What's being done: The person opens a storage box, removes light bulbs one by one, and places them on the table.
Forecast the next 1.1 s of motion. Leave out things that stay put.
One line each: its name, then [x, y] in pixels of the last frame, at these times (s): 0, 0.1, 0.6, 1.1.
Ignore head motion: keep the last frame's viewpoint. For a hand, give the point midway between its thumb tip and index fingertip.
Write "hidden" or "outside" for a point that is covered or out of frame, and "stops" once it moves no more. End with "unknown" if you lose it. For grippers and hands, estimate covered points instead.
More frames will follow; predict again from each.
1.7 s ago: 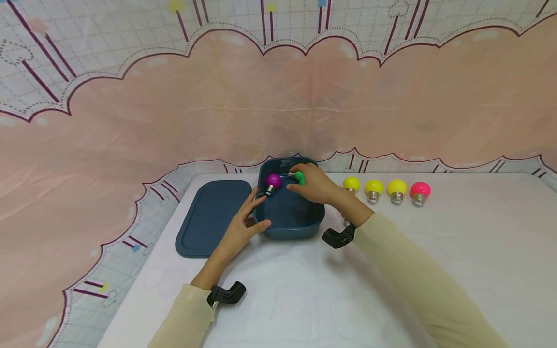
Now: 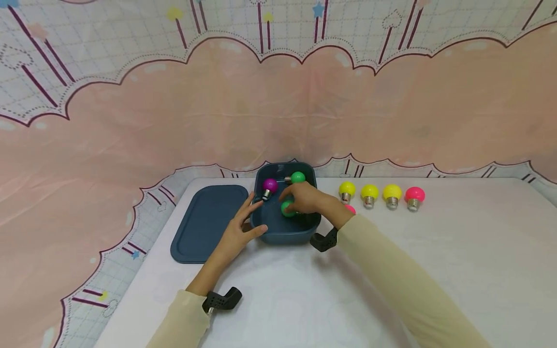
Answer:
green light bulb: [288, 208] [288, 208] [287, 207] [309, 191]
right hand: [276, 206] [277, 208] [277, 207] [295, 188]

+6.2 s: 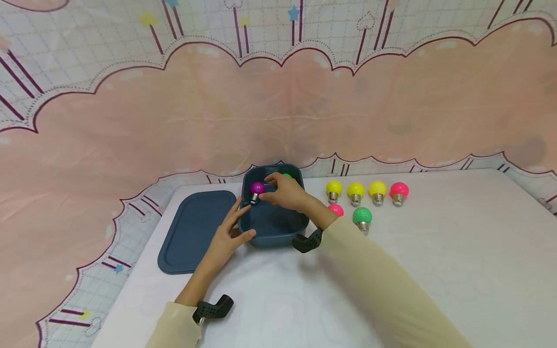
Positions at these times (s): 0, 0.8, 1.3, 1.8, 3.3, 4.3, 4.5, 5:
purple light bulb: [257, 191] [257, 191] [257, 193] [257, 195] [265, 199] [326, 188] [341, 189] [376, 207]
right hand: [257, 187] [250, 191] [250, 193] [248, 195] [256, 195] [317, 185] [332, 186] [365, 204]

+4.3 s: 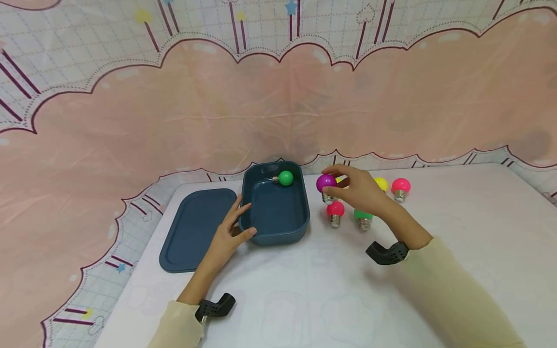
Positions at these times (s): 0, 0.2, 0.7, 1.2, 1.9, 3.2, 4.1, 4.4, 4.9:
purple light bulb: [326, 187] [341, 187] [377, 204] [389, 213] [388, 216] stops
right hand: [317, 183] [332, 184] [366, 201] [379, 209] [377, 212] [381, 207] [367, 197] [362, 190] [309, 176]

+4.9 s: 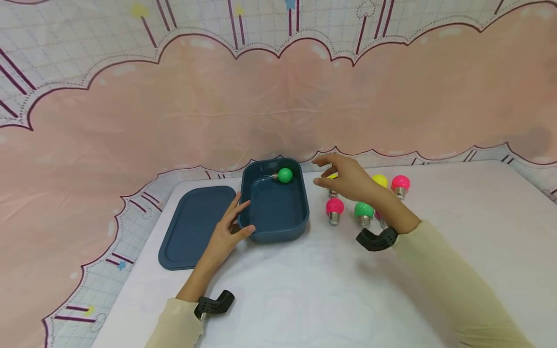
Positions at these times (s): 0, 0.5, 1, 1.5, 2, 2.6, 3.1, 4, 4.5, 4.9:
green light bulb: [284, 175] [284, 175] [280, 174] [277, 177] [277, 178] [273, 184] [272, 189] [267, 200] [268, 203] [268, 196]
right hand: [308, 173] [274, 174] [267, 174] [265, 176] [268, 179] [267, 185] [266, 188] [261, 200] [259, 204] [259, 198]

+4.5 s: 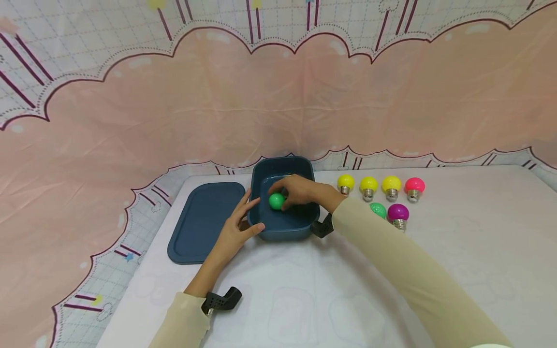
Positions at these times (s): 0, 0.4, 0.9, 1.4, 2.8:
green light bulb: [278, 201] [278, 194] [302, 177] [346, 175] [422, 214]
right hand: [269, 202] [269, 195] [291, 176] [337, 173] [410, 210]

